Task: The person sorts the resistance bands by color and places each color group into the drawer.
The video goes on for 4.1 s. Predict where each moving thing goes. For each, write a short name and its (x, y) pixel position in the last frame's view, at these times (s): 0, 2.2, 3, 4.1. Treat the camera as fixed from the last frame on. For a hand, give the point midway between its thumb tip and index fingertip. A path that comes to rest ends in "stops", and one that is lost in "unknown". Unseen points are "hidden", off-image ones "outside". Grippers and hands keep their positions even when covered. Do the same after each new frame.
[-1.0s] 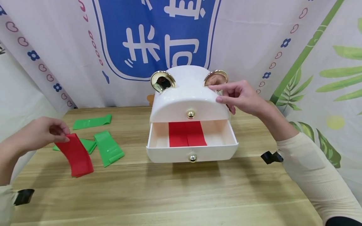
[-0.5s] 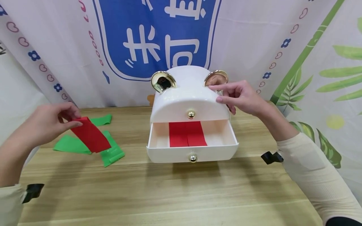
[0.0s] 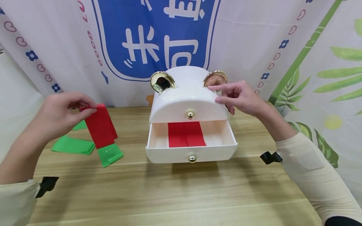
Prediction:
red resistance band: (100, 126) (184, 110) (212, 129) (205, 133)
left hand: (90, 110) (178, 86) (210, 114) (202, 123)

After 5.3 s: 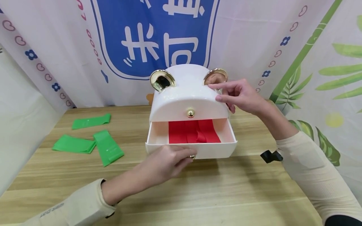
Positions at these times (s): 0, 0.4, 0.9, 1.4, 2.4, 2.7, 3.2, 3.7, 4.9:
white rectangular drawer with gold knob: (191, 142) (191, 132) (194, 127) (190, 127) stops
white curved drawer with gold knob: hidden hidden (193, 143) (193, 143) (194, 143) (194, 143) (192, 143) (191, 153) (191, 156)
left hand: (189, 158) (188, 144) (188, 133) (187, 142) (184, 148) (183, 148) (184, 151) (186, 169) (161, 169)

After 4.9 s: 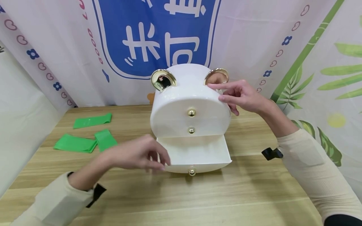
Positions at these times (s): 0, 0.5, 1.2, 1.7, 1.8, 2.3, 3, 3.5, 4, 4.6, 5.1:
green resistance band: (106, 141) (106, 141) (106, 141) (106, 138) (106, 138) (106, 136) (120, 138) (128, 129) (142, 127) (175, 138) (186, 150)
left hand: (162, 169) (125, 140) (109, 154) (109, 162) (109, 162) (107, 157) (111, 128) (116, 116) (127, 111) (165, 122) (181, 139)

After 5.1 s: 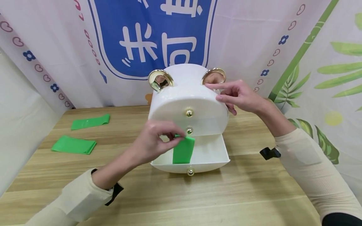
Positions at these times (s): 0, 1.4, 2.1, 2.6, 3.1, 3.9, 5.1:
green resistance band: (74, 145) (74, 145) (74, 145) hidden hidden (100, 122) (136, 118)
left hand: (179, 139) (153, 134) (76, 133) unknown

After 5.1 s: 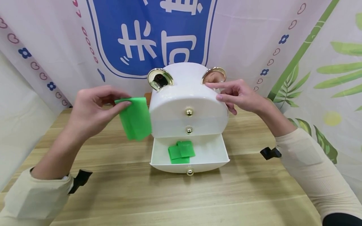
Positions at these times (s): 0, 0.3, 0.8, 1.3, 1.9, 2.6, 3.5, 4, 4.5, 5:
green resistance band: (135, 118) (146, 125) (170, 138) (186, 146) (190, 149) stops
left hand: (125, 102) (136, 106) (163, 123) (184, 136) (186, 144) (185, 140) (142, 130) (104, 120) (99, 121) (99, 122)

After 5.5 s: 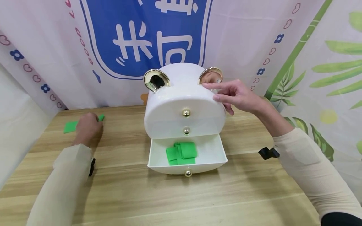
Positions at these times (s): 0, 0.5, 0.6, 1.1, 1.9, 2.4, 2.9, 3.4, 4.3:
green resistance band: (84, 123) (101, 114) (104, 113) (114, 112) (123, 113) (136, 115) (168, 132) (191, 141) (201, 150)
left hand: (94, 124) (92, 105) (93, 102) (103, 96) (107, 89) (121, 95) (156, 115) (189, 129) (195, 143)

